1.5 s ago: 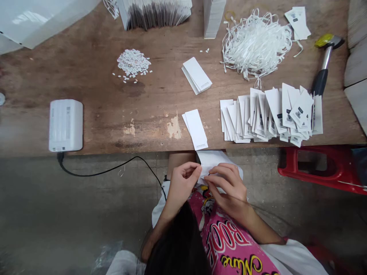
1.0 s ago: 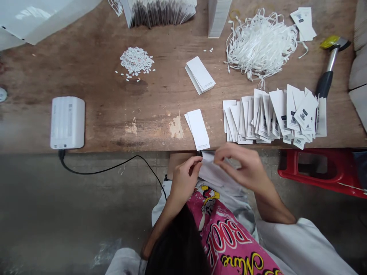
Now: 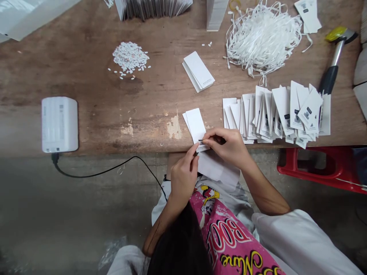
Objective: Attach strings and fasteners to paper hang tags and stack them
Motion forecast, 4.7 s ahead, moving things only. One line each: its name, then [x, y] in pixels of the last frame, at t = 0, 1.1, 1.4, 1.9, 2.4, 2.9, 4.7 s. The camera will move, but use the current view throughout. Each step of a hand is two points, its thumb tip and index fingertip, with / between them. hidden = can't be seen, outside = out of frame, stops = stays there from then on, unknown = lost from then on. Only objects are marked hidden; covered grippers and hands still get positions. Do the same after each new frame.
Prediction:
sheet of label stickers: [217, 168] [218, 167] [213, 170] [210, 192] [215, 199] [215, 203] [205, 194]
white paper hang tag: [197, 128] [201, 132] [201, 131] [217, 128] outside [311, 105] [285, 112]
left hand: [196, 157]/[198, 145] [197, 157]/[203, 145] [199, 159]/[195, 145] [191, 181]/[190, 174] [198, 189]/[195, 182] [199, 197]/[193, 187] [192, 189]/[197, 186]
right hand: [204, 140]/[204, 142] [216, 132]/[208, 128] [207, 150]/[199, 142] [232, 139]/[219, 132] [342, 195]/outside [296, 106]/[337, 94] unknown

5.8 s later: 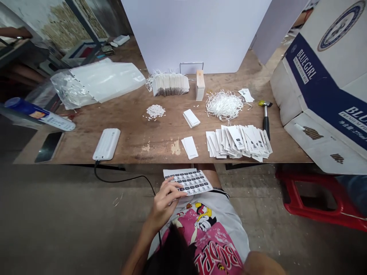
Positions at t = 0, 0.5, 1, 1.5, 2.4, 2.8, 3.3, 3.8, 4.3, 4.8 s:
sheet of label stickers: [188, 182] [192, 184] [193, 179] [193, 179] [193, 191] [193, 187] [186, 190] [198, 191] [198, 183] [198, 184]
left hand: [178, 194]/[186, 195] [185, 200]/[190, 200] [186, 190]/[166, 170] [184, 187]/[180, 180] [184, 182]/[183, 182] [186, 183]/[183, 178] [188, 190]/[188, 176] [194, 182]/[194, 164] [193, 177]/[193, 158] [193, 177]/[193, 158]

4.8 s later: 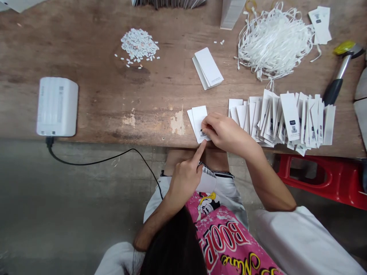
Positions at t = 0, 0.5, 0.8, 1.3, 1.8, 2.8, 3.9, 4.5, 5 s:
sheet of label stickers: [208, 176] [208, 175] [208, 176] [205, 175] [201, 180] [205, 191] [207, 171] stops
white paper hang tag: [201, 123] [201, 123] [201, 123] [201, 125] [230, 120] [331, 127] hidden hidden hidden
left hand: [200, 165]/[203, 141] [200, 163]/[201, 135] [199, 163]/[200, 135] [197, 164]/[182, 136] [191, 167]/[174, 142] [203, 174]/[205, 173] [196, 157]/[199, 142] [196, 157]/[199, 139] [194, 156]/[199, 139]
right hand: [205, 127]/[206, 132] [205, 128]/[205, 133] [210, 128]/[203, 129] [205, 144]/[199, 133] [249, 135]/[239, 124] [213, 180]/[205, 178] [204, 131]/[205, 135] [203, 130]/[204, 134] [211, 128]/[203, 128]

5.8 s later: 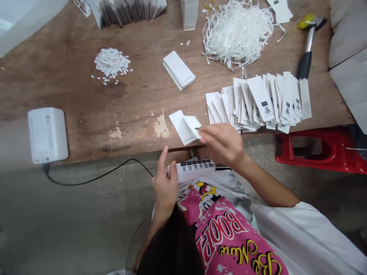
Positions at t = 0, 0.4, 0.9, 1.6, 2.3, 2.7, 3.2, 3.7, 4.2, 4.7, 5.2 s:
sheet of label stickers: [194, 170] [206, 175] [198, 177] [186, 168] [196, 164] [196, 164] [200, 166] [201, 170] [198, 174] [204, 177] [194, 179]
white paper hang tag: [194, 127] [295, 96] [304, 103] hidden hidden hidden hidden hidden hidden hidden hidden
white paper hang tag: [181, 127] [181, 127] [181, 127] [181, 127] [181, 127] [182, 127] [183, 127] [186, 126] [184, 131] [295, 97] [286, 98]
left hand: [174, 162]/[164, 148] [185, 164]/[183, 155] [193, 170]/[194, 171] [182, 157]/[177, 148] [186, 157]/[189, 143] [186, 157]/[189, 143] [186, 160]/[187, 140] [186, 159]/[186, 138] [183, 161]/[175, 146] [188, 169]/[187, 168] [195, 173]/[195, 172]
right hand: [205, 140]/[196, 136] [301, 121]/[312, 103] [206, 177]/[198, 175] [195, 170]/[193, 173] [187, 130]/[186, 136] [184, 130]/[187, 136] [190, 128]/[185, 137] [198, 127]/[182, 114] [190, 146]/[185, 136] [305, 114]/[317, 96] [206, 176]/[196, 174]

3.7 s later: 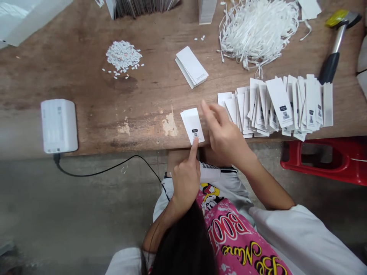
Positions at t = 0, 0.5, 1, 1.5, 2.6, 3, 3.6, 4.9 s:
sheet of label stickers: [207, 172] [204, 175] [210, 179] [201, 181] [206, 167] [205, 167] [201, 171] [195, 177]
white paper hang tag: [194, 126] [192, 130] [319, 103] [307, 103] [307, 103] [307, 103] [307, 103] hidden
white paper hang tag: hidden hidden [194, 131] [194, 131] [192, 129] [191, 129] [198, 141] hidden
left hand: [192, 159]/[194, 138] [190, 161]/[182, 146] [194, 170]/[193, 169] [202, 175]/[201, 173] [194, 158]/[195, 142] [193, 159]/[195, 142] [192, 161]/[181, 142] [179, 183]/[184, 180]
right hand: [209, 129]/[194, 114] [198, 147]/[194, 136] [332, 124]/[352, 105] [214, 179]/[204, 176] [195, 136]/[195, 140] [203, 132]/[194, 129] [209, 150]/[199, 142] [175, 74]/[183, 64]

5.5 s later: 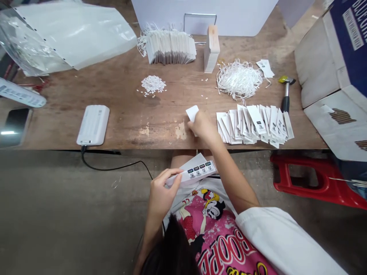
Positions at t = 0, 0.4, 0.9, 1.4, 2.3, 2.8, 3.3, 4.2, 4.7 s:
sheet of label stickers: [193, 170] [190, 170] [200, 168] [205, 158] [205, 158] [206, 160] [202, 167] [210, 166] [210, 170]
small stack of white tags: [194, 117] [198, 128] stops
white paper hang tag: hidden hidden [200, 127] [198, 126] [200, 126] [198, 127] [202, 128] [267, 116] [264, 117]
left hand: [180, 174]/[183, 173] [179, 173]/[182, 172] [194, 166]/[198, 162] [197, 158]/[202, 141] [196, 158]/[201, 139] [196, 159]/[196, 141] [192, 164]/[189, 147] [200, 165]/[202, 163] [201, 167]/[205, 167]
right hand: [191, 123]/[195, 117] [193, 141]/[194, 130] [214, 164]/[210, 164] [204, 131]/[202, 134] [209, 131]/[200, 122] [207, 143]/[199, 137] [205, 142]/[200, 139] [253, 152]/[254, 135] [224, 170]/[220, 171]

